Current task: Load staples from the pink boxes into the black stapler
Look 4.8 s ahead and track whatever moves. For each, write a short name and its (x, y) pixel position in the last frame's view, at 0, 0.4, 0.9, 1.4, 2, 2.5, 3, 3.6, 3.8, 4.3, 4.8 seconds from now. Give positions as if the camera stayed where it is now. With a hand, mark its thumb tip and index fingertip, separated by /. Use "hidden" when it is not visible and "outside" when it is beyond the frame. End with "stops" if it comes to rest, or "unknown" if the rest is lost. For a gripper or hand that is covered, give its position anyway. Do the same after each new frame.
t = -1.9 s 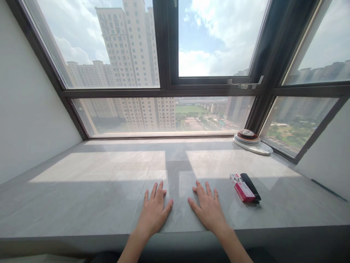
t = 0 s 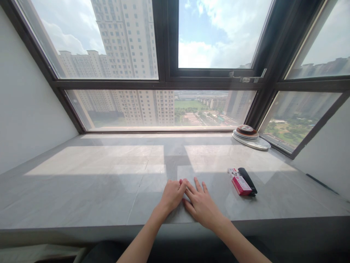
black stapler: (248, 181) (248, 181) (248, 181) (211, 181) (198, 188) (198, 188) (198, 189) (177, 184) (180, 183) (190, 184) (190, 184)
pink staple box: (242, 183) (242, 183) (223, 184) (206, 185) (162, 183) (136, 183) (133, 194) stops
pink staple box: (241, 188) (241, 188) (222, 189) (205, 190) (164, 186) (148, 178) stops
pink staple box: (240, 191) (240, 191) (222, 192) (205, 194) (180, 191) (163, 189) (168, 194) (175, 201) (176, 198) stops
small white staple box: (232, 172) (232, 172) (218, 173) (203, 173) (169, 169) stops
left hand: (186, 180)/(184, 195) (182, 184)/(186, 190) (178, 198)/(176, 183) (177, 192)/(176, 182) (166, 183)/(161, 178) (144, 180)/(138, 179) (170, 185)/(169, 176) (178, 206)/(181, 190) (175, 205)/(177, 189) (173, 205)/(174, 197) (173, 205)/(173, 197)
right hand: (186, 200)/(181, 183) (185, 199)/(183, 181) (225, 172)/(225, 168) (211, 177)/(210, 185) (199, 181)/(200, 190) (199, 183)/(201, 192) (199, 185)/(203, 182) (175, 185)/(177, 179) (184, 172)/(185, 173) (192, 191)/(194, 201) (185, 194)/(187, 202)

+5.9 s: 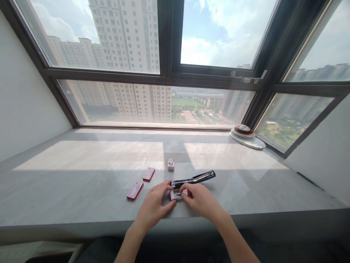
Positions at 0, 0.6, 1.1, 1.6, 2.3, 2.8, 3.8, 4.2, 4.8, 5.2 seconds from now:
black stapler: (192, 180) (192, 180) (186, 181) (181, 181) (185, 182) (192, 183) (133, 179) stops
pink staple box: (149, 174) (149, 174) (149, 174) (149, 174) (150, 174) (167, 163) (136, 170) (123, 173) stops
pink staple box: (178, 195) (185, 196) (185, 196) (185, 197) (148, 189) hidden hidden (124, 187) stops
small white staple box: (171, 164) (171, 164) (171, 164) (171, 164) (171, 164) (175, 165) (126, 170) (129, 172) stops
left hand: (174, 200)/(174, 192) (179, 193)/(180, 193) (181, 191)/(180, 189) (186, 201)/(185, 196) (151, 188)/(150, 172) (178, 174)/(178, 164) (128, 180)/(132, 171) (154, 184)/(159, 175) unknown
right hand: (185, 194)/(184, 196) (203, 188)/(208, 192) (187, 175)/(190, 172) (178, 182)/(182, 178) (183, 181)/(184, 178) (193, 178)/(189, 179) (133, 175)/(139, 172) (180, 175)/(179, 169) (194, 183)/(196, 171) unknown

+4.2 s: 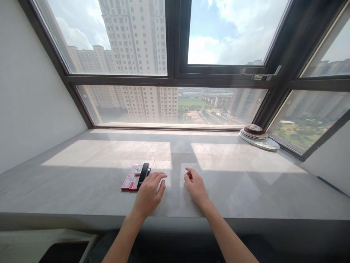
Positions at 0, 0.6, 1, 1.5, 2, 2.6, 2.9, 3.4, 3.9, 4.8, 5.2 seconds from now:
right hand: (188, 175)/(186, 169) (202, 184)/(204, 172) unknown

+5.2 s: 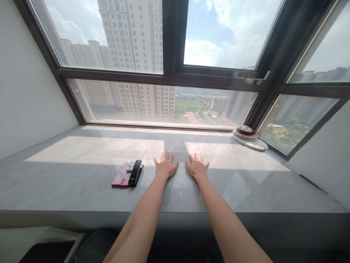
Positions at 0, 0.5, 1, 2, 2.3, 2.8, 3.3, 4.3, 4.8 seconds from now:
black stapler: (136, 173) (136, 173) (136, 173) (136, 173) (136, 173) (136, 173) (143, 173) (184, 171) (184, 171)
pink staple box: (125, 180) (125, 180) (125, 180) (125, 180) (125, 180) (125, 180) (125, 180) (125, 180) (137, 185)
left hand: (178, 161)/(174, 154) (178, 161)/(174, 155) (178, 162)/(173, 155) (177, 163)/(173, 155) (176, 171)/(173, 161) (174, 186)/(172, 173) (165, 210)/(169, 197) (172, 190)/(172, 177) (138, 190)/(138, 182)
right hand: (188, 161)/(191, 155) (190, 161)/(191, 157) (189, 162)/(190, 157) (189, 163)/(191, 156) (188, 171)/(191, 162) (181, 174)/(185, 167) (137, 170)/(142, 162) (203, 163)/(197, 161) (194, 185)/(193, 183)

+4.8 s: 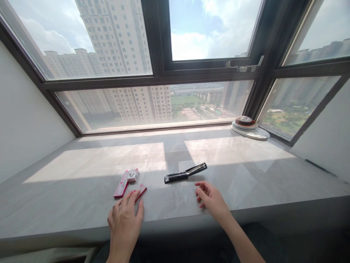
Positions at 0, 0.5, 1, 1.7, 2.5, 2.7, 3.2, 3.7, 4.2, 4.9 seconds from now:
black stapler: (185, 174) (185, 174) (185, 174) (185, 174) (184, 177) (183, 178) (184, 178) (178, 180) (176, 180) (190, 186)
pink staple box: (139, 193) (182, 190) (177, 193) (184, 193) (184, 195) (184, 195) (184, 195) (184, 195) (184, 195) (175, 196)
silver strip of staples: hidden hidden (177, 192) (190, 190) (175, 179) (172, 181) (170, 182) hidden hidden hidden
left hand: (140, 201)/(139, 191) (178, 200)/(179, 186) (176, 199)/(177, 185) (174, 192)/(174, 189) (169, 188)/(169, 183) (168, 189)/(167, 184) (168, 189)/(167, 183) (169, 188)/(168, 183) (164, 189)/(166, 181) (172, 204)/(176, 185)
right hand: (198, 188)/(196, 185) (189, 187)/(193, 195) (183, 193)/(182, 194) (194, 195)/(192, 188) (176, 179)/(175, 178) (174, 181)/(173, 181) (176, 182)/(177, 185) (183, 172)/(184, 168) (176, 180)/(176, 178) (189, 182)/(185, 180)

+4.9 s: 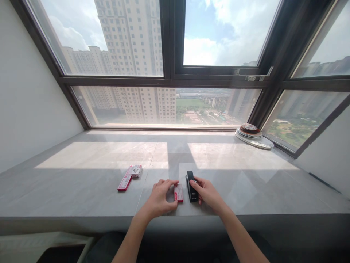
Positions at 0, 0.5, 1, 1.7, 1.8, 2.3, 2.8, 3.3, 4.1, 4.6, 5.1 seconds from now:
black stapler: (192, 186) (188, 185) (188, 186) (188, 187) (189, 187) (188, 187) (189, 185) (189, 185) (249, 175) (250, 172) (250, 172)
pink staple box: (124, 183) (124, 183) (168, 191) (183, 192) (183, 192) (183, 192) (183, 192) (183, 197) hidden hidden (243, 183)
pink staple box: (130, 171) (130, 171) (130, 171) (128, 172) (127, 179) (181, 189) (182, 188) (181, 188) (245, 179) stops
pink staple box: (179, 193) (183, 195) (183, 195) (183, 195) (183, 195) (183, 195) (183, 195) (183, 199) hidden hidden (242, 186)
small white staple box: (137, 171) (137, 171) (137, 171) (137, 171) (137, 171) (137, 171) (139, 170) (177, 177) (236, 168) stops
left hand: (174, 201)/(179, 183) (129, 184)/(121, 178) (169, 198)/(167, 184) (131, 173)/(135, 164) (127, 183)/(129, 174) (182, 199)/(182, 181) (141, 167)/(137, 163) (173, 173)/(174, 175) (236, 167)/(230, 166) (207, 173)/(202, 167) (169, 185)/(168, 172)
right hand: (191, 182)/(188, 180) (191, 179)/(190, 175) (190, 181)/(189, 178) (190, 183)/(188, 181) (189, 183)/(187, 180) (189, 183)/(187, 180) (190, 192)/(195, 180) (185, 201)/(184, 187) (247, 189)/(244, 183) (240, 184)/(242, 169) (187, 184)/(190, 171)

